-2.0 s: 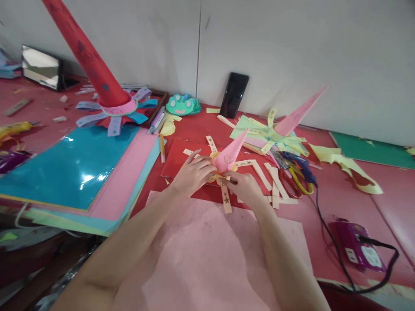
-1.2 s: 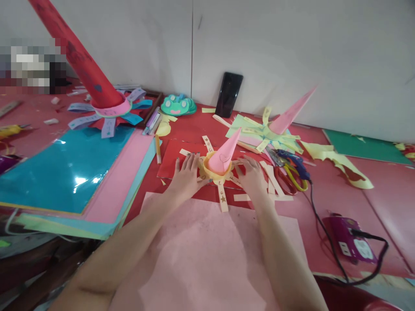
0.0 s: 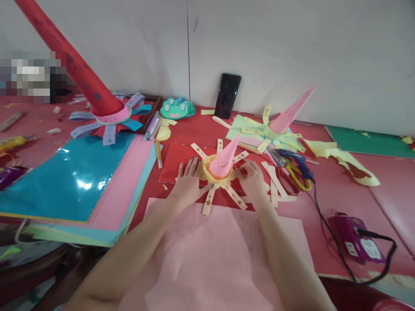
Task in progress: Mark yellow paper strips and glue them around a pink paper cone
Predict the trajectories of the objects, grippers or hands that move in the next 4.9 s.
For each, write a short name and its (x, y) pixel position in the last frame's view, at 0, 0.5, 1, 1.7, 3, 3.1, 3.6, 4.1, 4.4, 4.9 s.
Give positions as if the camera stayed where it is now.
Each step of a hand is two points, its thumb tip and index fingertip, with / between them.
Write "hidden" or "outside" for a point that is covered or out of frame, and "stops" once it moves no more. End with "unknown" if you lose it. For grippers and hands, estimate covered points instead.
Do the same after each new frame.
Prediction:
blue hot glue gun: (296, 161) (296, 161) (296, 161) (293, 157) (279, 152) (275, 155) (269, 160) (263, 162) (263, 161) (262, 164)
left hand: (213, 183)/(201, 161) (211, 183)/(202, 161) (212, 183)/(202, 162) (200, 165)/(207, 160) (200, 164)/(206, 164) (204, 166)/(208, 166) (208, 169)/(211, 171) (208, 169)/(208, 164) (215, 172)/(212, 153) (227, 173)/(221, 149)
right hand: (238, 168)/(240, 173) (242, 168)/(242, 171) (244, 165)/(244, 169) (292, 164)/(286, 159) (284, 160)/(287, 158) (277, 164)/(281, 159) (271, 167)/(274, 162) (263, 167)/(266, 167) (277, 161)/(269, 166) (280, 159)/(268, 171)

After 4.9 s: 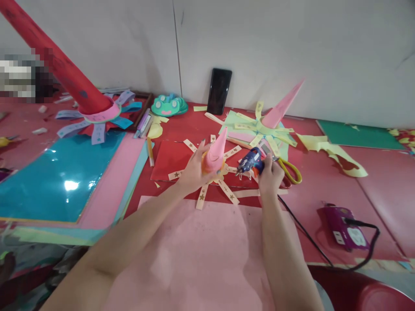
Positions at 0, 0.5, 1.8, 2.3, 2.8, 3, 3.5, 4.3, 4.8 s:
pink paper cone with yellow base and star-marked strips: (215, 158) (210, 153) stops
blue hot glue gun: (254, 160) (244, 158) (243, 163) (243, 162) (244, 161) (244, 161) (238, 163) (238, 163) (235, 161)
left hand: (217, 170)/(211, 146) (211, 162)/(207, 140) (196, 154)/(198, 148) (186, 159)/(197, 159) (195, 166)/(198, 161) (204, 167)/(200, 150) (211, 165)/(207, 141) (203, 158)/(199, 161) (209, 162)/(206, 144)
right hand: (269, 154)/(258, 167) (257, 155)/(250, 166) (238, 171)/(248, 163) (238, 171)/(248, 163) (238, 171)/(248, 163) (239, 170)/(250, 163) (236, 171)/(244, 164) stops

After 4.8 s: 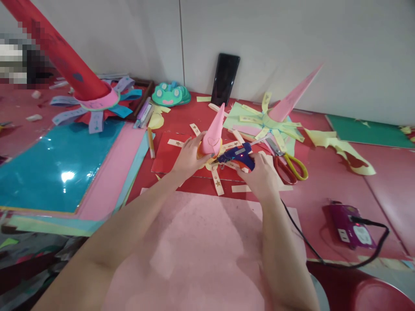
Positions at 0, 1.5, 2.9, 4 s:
blue hot glue gun: (240, 153) (239, 153) (245, 154) (253, 152)
left hand: (212, 154)/(210, 134) (208, 154)/(208, 137) (210, 154)/(207, 133) (212, 159)/(204, 160)
right hand: (238, 165)/(247, 157) (240, 166)/(245, 158) (240, 165)/(251, 157) (247, 163)/(254, 155)

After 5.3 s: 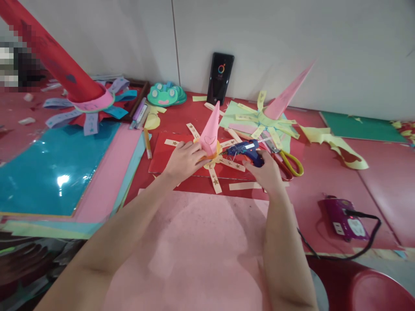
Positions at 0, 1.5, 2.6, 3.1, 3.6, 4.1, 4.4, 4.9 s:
pink paper cone with yellow base and star-marked strips: (209, 142) (209, 135) (205, 136) (206, 135) (194, 126) (208, 137) stops
blue hot glue gun: (248, 149) (270, 138) (267, 138) (266, 139) (267, 138) (276, 138) (272, 138) (265, 139)
left hand: (210, 159)/(203, 158) (213, 114)/(208, 96) (206, 142)/(196, 121) (211, 150)/(214, 139) (196, 135)/(201, 123) (213, 152)/(210, 149) (212, 147)/(197, 129) (214, 147)/(205, 129)
right hand: (243, 160)/(251, 153) (260, 148)/(268, 146) (257, 148)/(265, 146) (256, 149)/(265, 147) (257, 149)/(266, 147) (264, 147)/(273, 148) (259, 148)/(269, 148) (255, 149)/(264, 147)

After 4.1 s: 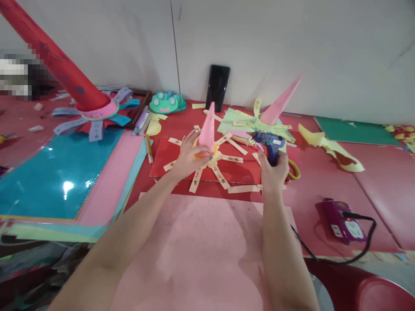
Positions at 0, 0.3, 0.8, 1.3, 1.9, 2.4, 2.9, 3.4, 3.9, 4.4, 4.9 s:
blue hot glue gun: (271, 143) (267, 142) (261, 144) (240, 156) (242, 156) (242, 156) (241, 155) (243, 155) (245, 155) stops
left hand: (212, 156)/(209, 153) (211, 151)/(197, 134) (212, 151)/(204, 134) (208, 159)/(205, 157) (212, 161)/(208, 160) stops
right hand: (260, 151)/(269, 152) (256, 152)/(265, 152) (252, 153)/(261, 151) (239, 167)/(246, 158) (241, 167)/(248, 157) (240, 166)/(248, 159) (241, 166)/(247, 159) (242, 166)/(248, 159) (243, 165)/(250, 158) (242, 165)/(251, 158) (244, 165)/(253, 160)

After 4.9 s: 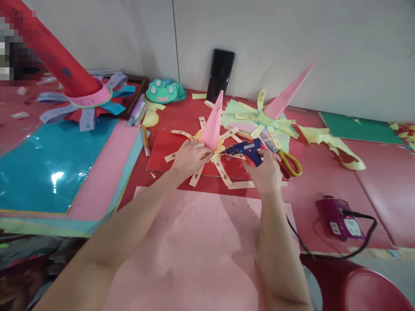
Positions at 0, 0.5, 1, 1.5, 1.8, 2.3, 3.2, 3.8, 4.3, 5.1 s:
blue hot glue gun: (249, 149) (253, 149) (252, 149) (252, 149) (252, 149) (253, 149) (253, 148) (254, 148) (257, 148) (262, 147)
left hand: (212, 152)/(209, 155) (212, 153)/(209, 156) (212, 152)/(209, 156) (211, 152)/(209, 155) (212, 152)/(209, 155) (212, 153)/(209, 156) (212, 154)/(208, 158) (215, 152)/(209, 153) (211, 133)/(208, 112) (216, 131)/(207, 109)
right hand: (245, 160)/(255, 155) (247, 159)/(258, 155) (247, 159)/(258, 155) (247, 159)/(257, 155) (246, 159)/(257, 154) (247, 159)/(257, 155) (247, 159)/(257, 154) (247, 159)/(258, 154) (250, 157)/(260, 153) (255, 156)/(266, 152)

